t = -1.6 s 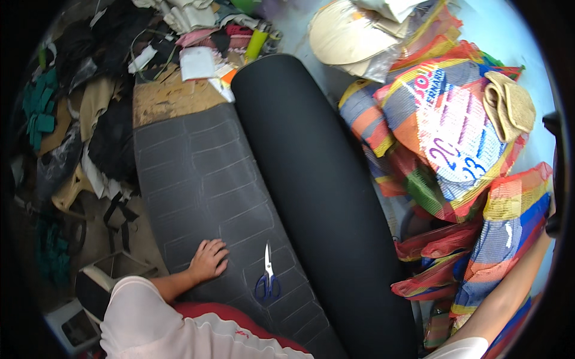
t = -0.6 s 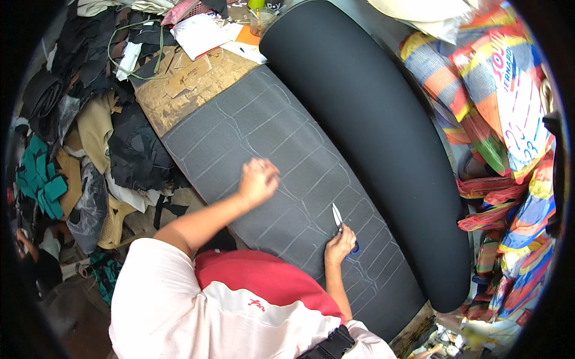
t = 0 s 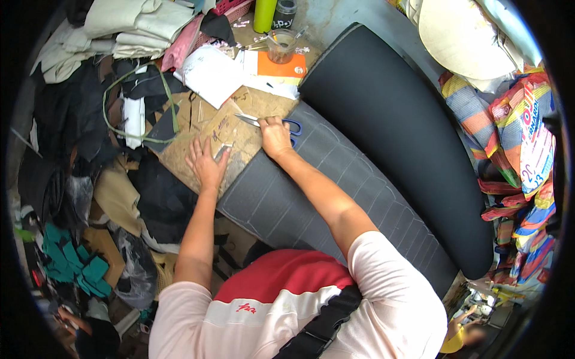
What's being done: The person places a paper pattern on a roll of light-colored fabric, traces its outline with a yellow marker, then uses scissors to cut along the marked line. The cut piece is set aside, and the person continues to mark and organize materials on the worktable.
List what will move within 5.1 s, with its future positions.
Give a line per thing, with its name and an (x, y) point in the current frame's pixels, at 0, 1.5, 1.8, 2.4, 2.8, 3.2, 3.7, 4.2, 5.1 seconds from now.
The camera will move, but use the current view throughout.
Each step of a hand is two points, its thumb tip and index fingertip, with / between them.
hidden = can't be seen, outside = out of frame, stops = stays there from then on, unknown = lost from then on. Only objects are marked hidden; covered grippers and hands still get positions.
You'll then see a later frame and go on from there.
white marking pen: (225, 148) (264, 196) (264, 188) (267, 191) (287, 202) (293, 200) (314, 222) (325, 238) (344, 243)
left hand: (226, 151)/(208, 137) (241, 169)/(204, 156) (230, 162)/(192, 160) (208, 156)/(180, 169) (208, 155)/(179, 169) (207, 154)/(178, 168) (204, 153)/(175, 168) (203, 151)/(173, 165) (200, 149)/(170, 161)
right hand: (267, 130)/(262, 123) (257, 190)/(257, 187) (258, 183)/(259, 179) (259, 185)/(260, 182) (278, 198)/(278, 196) (286, 198)/(287, 197) (309, 212)/(310, 209) (320, 234)/(321, 232) (338, 238)/(339, 236)

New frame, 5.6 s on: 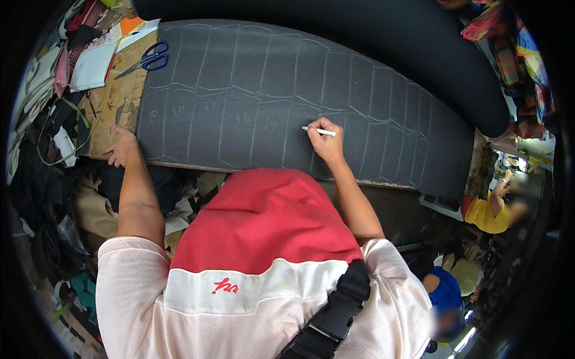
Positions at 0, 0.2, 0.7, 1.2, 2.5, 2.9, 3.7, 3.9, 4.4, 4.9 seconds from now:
white marking pen: (323, 132) (317, 140) (341, 134) (342, 135) (384, 147) (390, 154) (407, 158) (407, 158) (415, 159) (423, 143)
left hand: (115, 126)/(104, 154) (115, 126)/(104, 154) (116, 123)/(105, 154) (179, 139)/(171, 170) (181, 140)/(168, 174) (180, 140)/(167, 174) stops
right hand: (308, 126)/(309, 126) (308, 133)/(308, 132) (328, 129)/(327, 128) (335, 132)/(335, 129) (376, 142)/(375, 139) (387, 148)/(387, 144) (403, 152)/(404, 149) (406, 150)/(406, 147) (415, 151)/(415, 149) (420, 137)/(419, 139)

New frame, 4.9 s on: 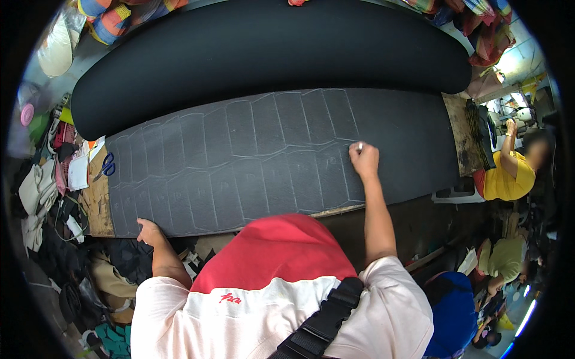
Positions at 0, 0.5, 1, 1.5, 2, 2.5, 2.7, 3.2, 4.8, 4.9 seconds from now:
white marking pen: (360, 147) (354, 118) (328, 122) (302, 121) (280, 124) (256, 123) (258, 126) (237, 131) (184, 140) (182, 139)
left hand: (138, 218)/(142, 240) (138, 218)/(141, 241) (139, 219)/(142, 241) (139, 219)/(143, 241) (140, 219)/(143, 241) (141, 219)/(143, 242) (141, 219)/(143, 243) (147, 219)/(143, 240) (125, 187)/(117, 180) (127, 188)/(119, 181)
right hand: (353, 143)/(355, 145) (346, 115)/(347, 114) (321, 117)/(323, 116) (296, 119)/(297, 118) (274, 122)/(275, 121) (249, 125)/(251, 122) (248, 125)/(249, 124) (227, 131)/(230, 130) (174, 142)/(180, 141) (173, 142)/(178, 141)

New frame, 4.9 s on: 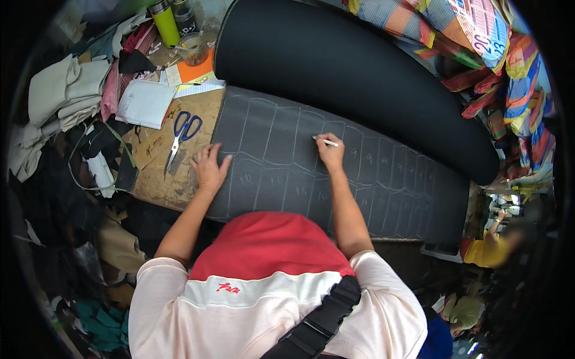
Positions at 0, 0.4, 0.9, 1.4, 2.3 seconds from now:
white marking pen: (328, 142) (322, 146) (300, 138) (273, 128) (244, 131)
left hand: (225, 156)/(215, 143) (230, 163)/(220, 150) (226, 165)/(220, 155) stops
right hand: (318, 139)/(320, 140) (312, 141)/(315, 142) (291, 135)/(293, 135) (263, 128)/(264, 126) (236, 131)/(238, 129)

